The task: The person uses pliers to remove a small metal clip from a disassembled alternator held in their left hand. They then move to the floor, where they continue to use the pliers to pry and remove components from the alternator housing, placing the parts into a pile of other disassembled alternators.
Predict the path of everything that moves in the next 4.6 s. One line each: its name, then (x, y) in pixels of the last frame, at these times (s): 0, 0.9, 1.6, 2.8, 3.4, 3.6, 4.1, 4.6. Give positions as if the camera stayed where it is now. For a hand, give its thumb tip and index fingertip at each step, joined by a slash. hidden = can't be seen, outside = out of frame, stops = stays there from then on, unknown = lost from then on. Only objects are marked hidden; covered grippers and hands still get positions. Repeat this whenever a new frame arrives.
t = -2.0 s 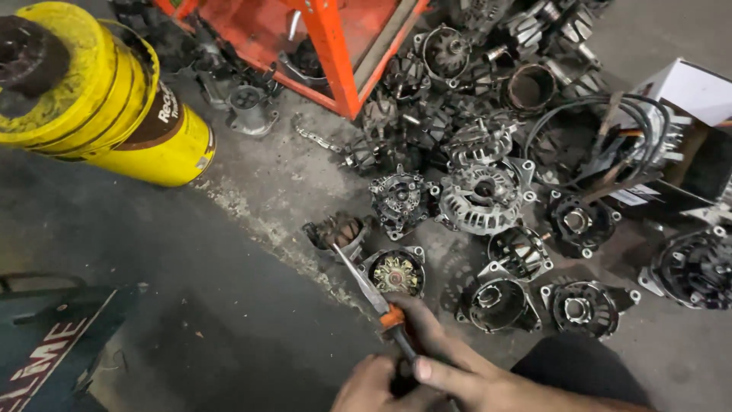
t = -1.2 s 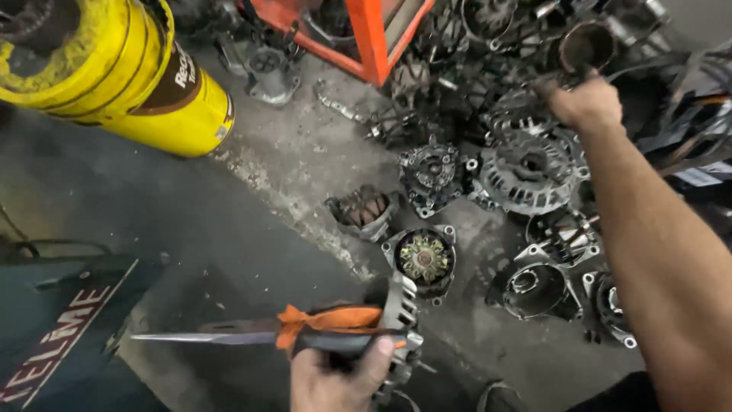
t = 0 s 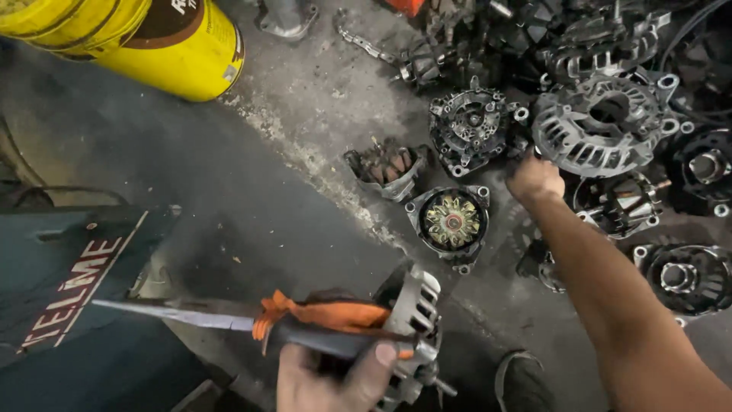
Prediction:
orange-handled long-nose pliers: (269, 325) (313, 285) (349, 229) (319, 215) (328, 216) (338, 217) (343, 216) (346, 221)
silver slotted alternator housing with stud: (412, 338) (436, 320) (443, 277) (410, 264) (414, 267) (423, 271) (421, 277) (420, 284)
silver alternator housing with brass-colored terminal: (603, 124) (601, 136) (576, 147) (519, 246) (541, 228) (545, 233) (543, 229) (537, 230)
left hand: (389, 347)/(368, 315) (422, 322)/(399, 281) (443, 265)/(411, 246) (399, 245)/(382, 234) (410, 251)/(385, 242) (419, 255)/(381, 255) (424, 261)/(389, 252) (425, 268)/(393, 253)
right hand: (511, 174)/(529, 156) (525, 190)/(528, 191) (532, 211)/(550, 215) (611, 301)/(573, 245) (607, 288)/(587, 231) (603, 289)/(589, 232) (616, 287)/(593, 232) (594, 280)/(589, 225)

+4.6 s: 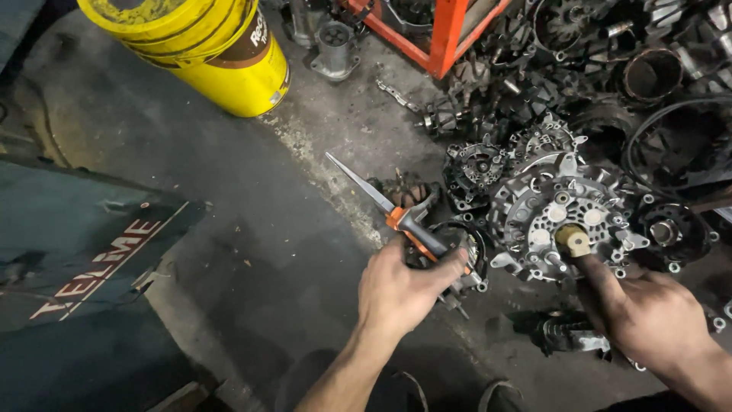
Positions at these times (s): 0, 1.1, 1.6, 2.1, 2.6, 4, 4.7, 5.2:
orange-handled long-nose pliers: (397, 217) (421, 215) (404, 224) (492, 206) (516, 215) (487, 210) (469, 184) (451, 180)
silver slotted alternator housing with stud: (454, 275) (466, 273) (467, 291) (535, 281) (552, 288) (518, 282) (485, 256) (472, 251)
silver alternator housing with brass-colored terminal: (563, 222) (586, 231) (639, 220) (682, 266) (675, 306) (684, 304) stops
silver bowl-shaped vented alternator housing: (546, 171) (546, 171) (546, 171) (546, 171) (546, 171) (594, 136) outside (713, 218)
left hand: (463, 258)/(430, 251) (476, 274)/(435, 256) (470, 266)/(442, 262) (553, 262)/(502, 256) (574, 273)/(520, 260) (539, 274)/(489, 258) (506, 227)/(462, 223) (488, 225)/(461, 219)
right hand: (590, 302)/(586, 254) (595, 307)/(608, 278) (616, 258)/(648, 220) (671, 286)/(682, 295) (668, 316)/(684, 306) (508, 179)/(578, 119) (675, 183)/(731, 128) outside

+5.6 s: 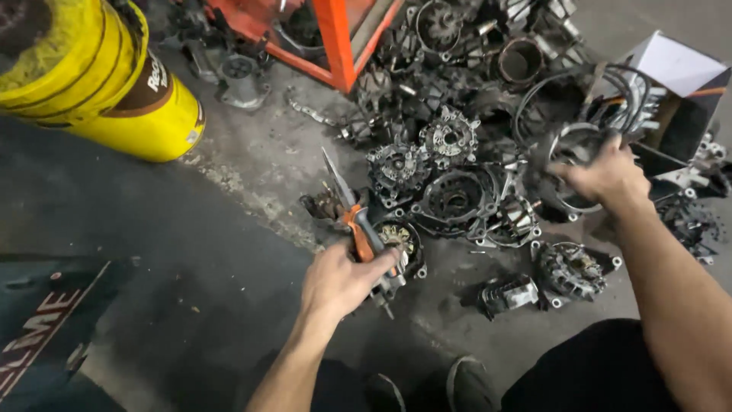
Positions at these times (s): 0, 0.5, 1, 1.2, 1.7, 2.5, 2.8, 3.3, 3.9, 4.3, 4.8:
orange-handled long-nose pliers: (353, 214) (375, 235) (369, 246) (359, 252) (340, 259) (350, 284) (351, 321) (357, 314) (348, 244) (351, 283) (374, 292)
silver slotted alternator housing with stud: (387, 280) (399, 307) (385, 311) (379, 313) (360, 313) hidden hidden hidden hidden hidden hidden
silver bowl-shaped vented alternator housing: (574, 169) (567, 209) (554, 202) (554, 202) (554, 202) (554, 202) (554, 202) (554, 202) (554, 202) (554, 202) hidden
alternator housing with perforated rectifier plate: (450, 137) (450, 137) (450, 137) (450, 137) (450, 137) (432, 131) (436, 129) (444, 144) (426, 131) (421, 127) (428, 128)
left hand: (394, 254)/(367, 253) (416, 286)/(374, 284) (396, 297)/(363, 301) (386, 303)/(350, 311) (365, 306)/(339, 314) (369, 342)/(338, 338) (330, 378)/(328, 358) (354, 370)/(332, 359) (375, 284)/(344, 296) (372, 341)/(339, 341) (362, 346)/(348, 340)
right hand: (554, 161)/(613, 139) (538, 217)/(586, 181) (491, 224)/(489, 189) (472, 220)/(464, 210) (469, 207)/(478, 193) (439, 139)/(478, 117) (443, 134)/(484, 110) (449, 127)/(490, 110) (439, 140)/(465, 124) (428, 141)/(445, 102) (441, 123)/(451, 93)

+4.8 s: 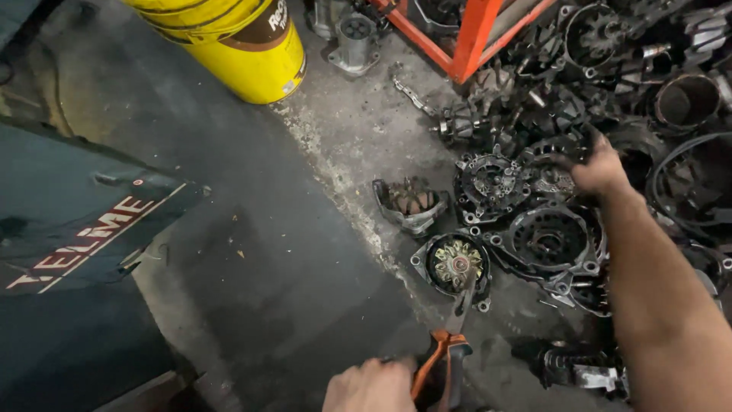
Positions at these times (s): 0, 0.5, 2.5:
orange-handled long-nose pliers: (447, 339) (435, 333) (347, 220)
alternator housing with perforated rectifier plate: (556, 166) (553, 191) hidden
left hand: (420, 398)/(401, 380) (438, 405)/(392, 372) (337, 226)/(368, 199)
right hand: (565, 161)/(589, 131) (574, 211)/(580, 187) unknown

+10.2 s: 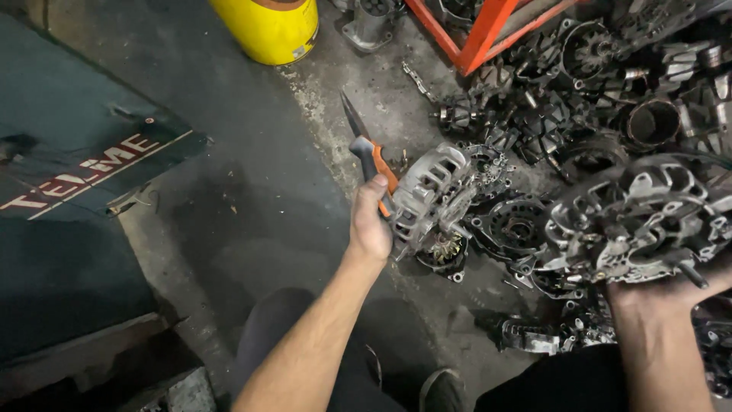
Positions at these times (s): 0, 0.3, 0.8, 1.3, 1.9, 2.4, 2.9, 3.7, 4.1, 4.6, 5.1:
orange-handled long-nose pliers: (365, 148) (366, 149) (391, 152) (477, 195) (492, 208) hidden hidden hidden hidden hidden hidden
silver slotted alternator housing with stud: (432, 200) (430, 203) (442, 206) (469, 254) (506, 254) (498, 263) (479, 265) (485, 185) (496, 179) stops
alternator housing with perforated rectifier plate: (635, 223) (640, 220) (636, 213) (646, 221) (681, 246) (715, 276) (689, 270) (566, 252) (510, 244) (512, 243) (484, 247)
left hand: (378, 178)/(384, 185) (377, 181)/(381, 191) (411, 187)/(414, 200) (486, 243)/(459, 229) (498, 197)/(490, 217) (510, 212)/(491, 230) (511, 230)/(481, 237) (485, 194)/(470, 185) (458, 184)/(450, 177) (468, 197)/(486, 188) (446, 192)/(485, 181)
right hand: outside/(678, 182) outside/(679, 181) outside/(696, 178) outside/(722, 187) outside outside outside (670, 228)/(620, 201) (605, 212)/(556, 197) (636, 204)/(585, 204) (587, 197)/(540, 191)

